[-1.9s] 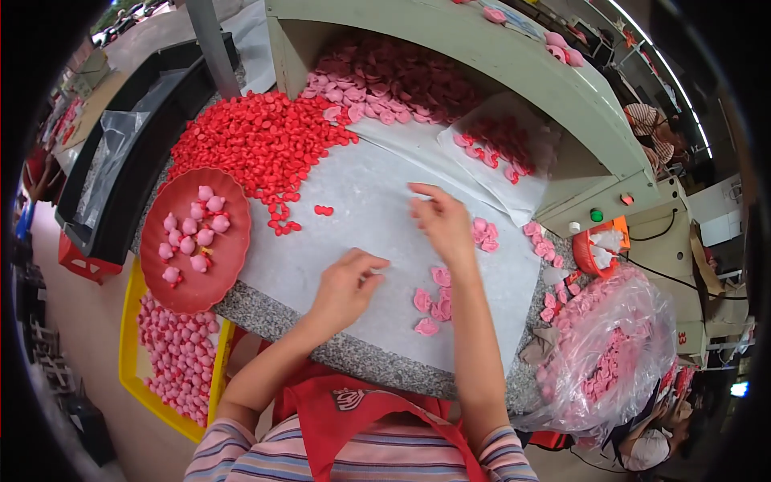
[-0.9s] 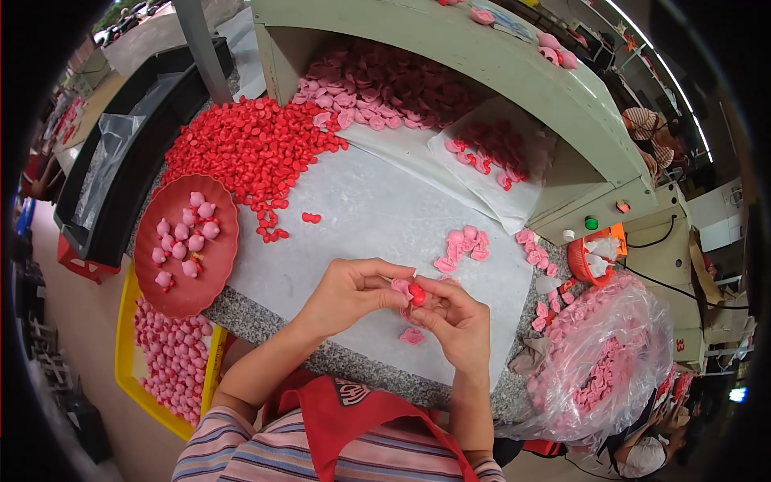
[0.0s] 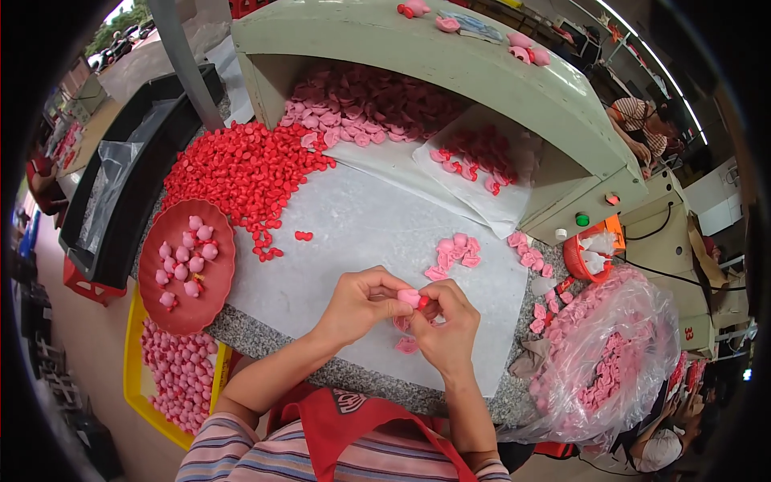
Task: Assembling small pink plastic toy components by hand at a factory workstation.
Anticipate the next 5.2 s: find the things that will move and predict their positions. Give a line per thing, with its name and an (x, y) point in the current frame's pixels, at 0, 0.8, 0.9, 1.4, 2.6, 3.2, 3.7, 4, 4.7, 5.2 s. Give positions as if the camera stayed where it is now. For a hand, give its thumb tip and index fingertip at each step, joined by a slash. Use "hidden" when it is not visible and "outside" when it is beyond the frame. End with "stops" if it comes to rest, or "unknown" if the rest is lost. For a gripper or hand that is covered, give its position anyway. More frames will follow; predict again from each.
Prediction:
small red plastic piece: (304, 236) (304, 236) (317, 238) (440, 252) (406, 319) (414, 318) (483, 266) hidden hidden hidden
pink plastic toy shell: hidden hidden hidden hidden (396, 313) (400, 314) (468, 263) hidden hidden hidden
left hand: (406, 307)/(411, 291) (361, 193)/(377, 173) (317, 200)/(327, 182) (390, 324)/(403, 306) (392, 323)/(397, 305) (402, 324)/(399, 312) (463, 264)/(459, 253) (477, 191)/(482, 185) (284, 251)/(288, 236) (426, 333)/(428, 321)
right hand: (407, 303)/(422, 296) (371, 260)/(371, 248) (341, 254)/(341, 238) (437, 255)/(434, 245) (399, 332)/(406, 316) (397, 322)/(417, 314) (457, 278)/(482, 257) (485, 280)/(500, 264) (303, 236)/(305, 226) (469, 318)/(470, 303)

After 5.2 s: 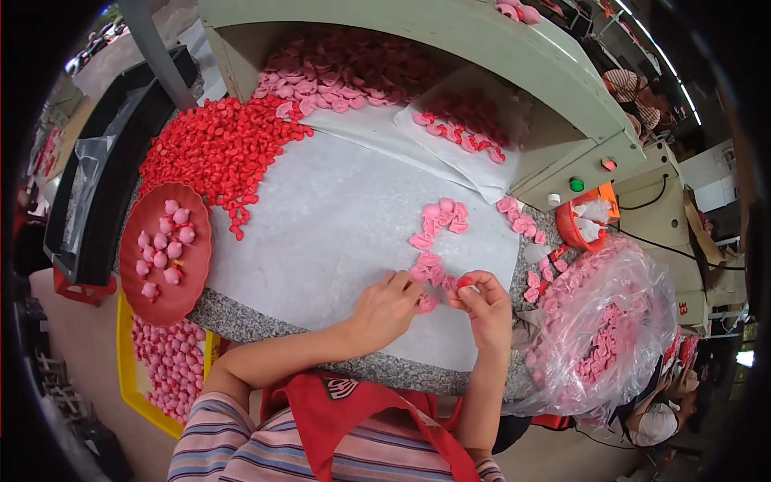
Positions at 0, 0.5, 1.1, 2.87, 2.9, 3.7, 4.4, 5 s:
small red plastic piece: (465, 283) (427, 283) (424, 298) (456, 155) (456, 155) hidden hidden hidden
pink plastic toy shell: hidden (414, 286) (411, 299) (449, 157) (449, 157) hidden hidden hidden
small red plastic piece: hidden hidden hidden hidden hidden hidden (435, 297) (405, 311)
left hand: (416, 304)/(418, 291) (407, 289)/(415, 275) (404, 302)/(409, 289) (446, 171)/(443, 160) (442, 148)/(440, 138) (245, 247)/(246, 234) (395, 326)/(402, 313) (383, 312)/(392, 301)
right hand: (461, 287)/(462, 272) (425, 292)/(427, 273) (417, 312)/(423, 287) (458, 239)/(482, 217) (461, 239)/(484, 215) (267, 201)/(263, 193) (431, 305)/(434, 286) (400, 322)/(406, 305)

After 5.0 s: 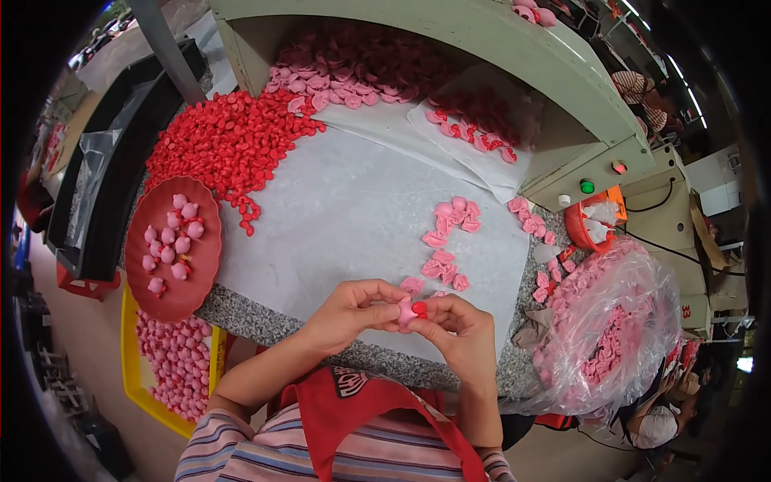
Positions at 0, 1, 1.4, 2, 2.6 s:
small red plastic piece: (419, 310) (423, 298) (445, 284) hidden hidden
pink plastic toy shell: (406, 311) (411, 295) (437, 277) hidden hidden
left hand: (398, 310)/(406, 299) (408, 301)/(407, 289) (433, 284)/(432, 269) (417, 116)/(421, 110) (289, 205)/(258, 170)
right hand: (414, 320)/(420, 303) (404, 304)/(428, 289) (423, 285)/(443, 274) (429, 236)/(436, 218) (326, 153)/(329, 139)

